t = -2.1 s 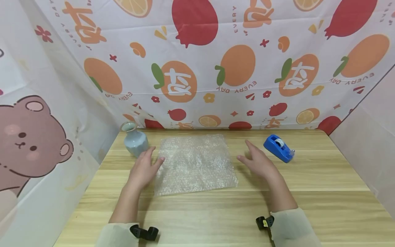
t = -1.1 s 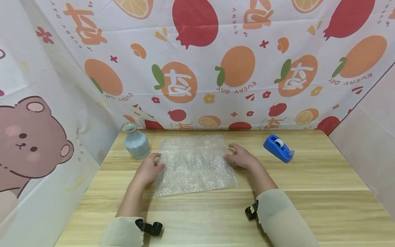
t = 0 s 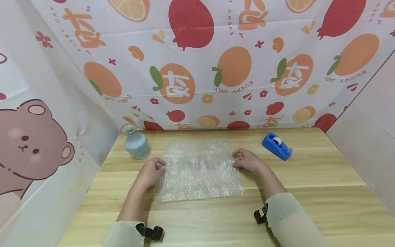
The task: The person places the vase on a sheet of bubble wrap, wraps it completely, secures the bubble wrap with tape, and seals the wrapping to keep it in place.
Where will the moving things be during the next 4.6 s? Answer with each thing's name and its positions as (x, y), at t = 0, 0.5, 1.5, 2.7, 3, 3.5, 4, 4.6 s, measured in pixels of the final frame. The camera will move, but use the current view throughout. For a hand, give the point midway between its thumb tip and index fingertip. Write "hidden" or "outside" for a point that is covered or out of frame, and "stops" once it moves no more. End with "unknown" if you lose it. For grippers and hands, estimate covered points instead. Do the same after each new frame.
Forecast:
clear bubble wrap sheet: (199, 168) (202, 173) (205, 183) (209, 177) (209, 176) (210, 167) stops
left hand: (154, 167) (154, 173) (164, 202) (163, 169) (164, 170) (167, 173) (172, 170) (142, 144)
right hand: (222, 160) (227, 167) (227, 157) (236, 176) (236, 174) (233, 160) stops

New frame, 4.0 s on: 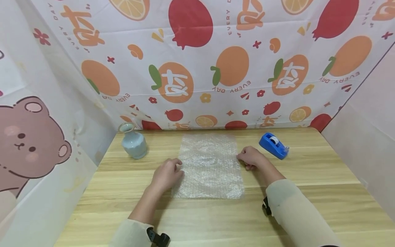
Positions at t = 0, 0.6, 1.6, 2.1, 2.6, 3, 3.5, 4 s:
left hand: (171, 169) (140, 143) (103, 129) (115, 127) (119, 125) (120, 124) (125, 126) (124, 127)

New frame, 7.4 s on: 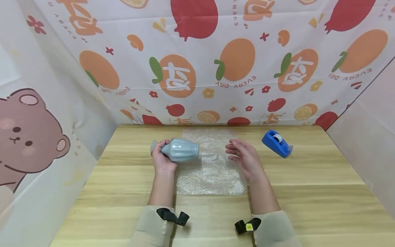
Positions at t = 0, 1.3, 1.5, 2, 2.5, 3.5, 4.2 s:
pale blue ceramic vase: (178, 150) (205, 155) (205, 155) (210, 152) (215, 152) (208, 161) (208, 170)
left hand: (155, 142) (183, 144) (184, 143) (185, 141) (188, 142) (180, 161) (182, 169)
right hand: (221, 141) (204, 147) (204, 148) (210, 145) (215, 143) (209, 161) (209, 168)

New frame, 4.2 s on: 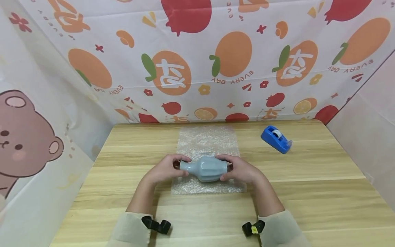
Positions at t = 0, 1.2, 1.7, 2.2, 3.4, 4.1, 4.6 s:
left hand: (180, 169) (179, 168) (179, 169) (187, 164) (199, 176) (199, 176) (200, 170)
right hand: (207, 167) (207, 166) (207, 166) (205, 165) (202, 175) (204, 171) (204, 169)

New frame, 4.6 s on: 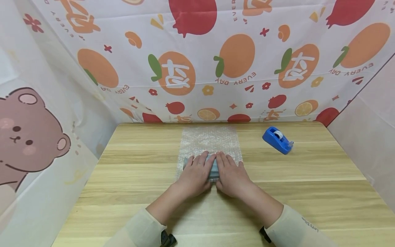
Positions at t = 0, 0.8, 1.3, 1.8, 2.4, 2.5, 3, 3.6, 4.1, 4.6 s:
clear bubble wrap sheet: (210, 156) (210, 153) (210, 152) (209, 154) (208, 157) (208, 158) (206, 162) stops
right hand: (207, 168) (205, 165) (204, 163) (205, 165) (204, 167) (204, 167) (201, 168) (202, 167) (203, 168) (195, 173)

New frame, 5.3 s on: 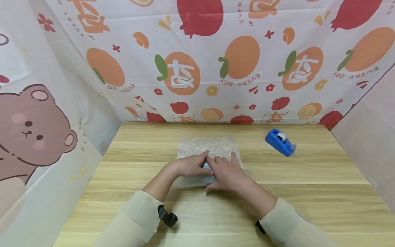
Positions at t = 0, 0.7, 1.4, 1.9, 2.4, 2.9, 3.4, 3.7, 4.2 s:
left hand: (202, 163) (203, 165) (198, 174) (198, 175) (200, 175) stops

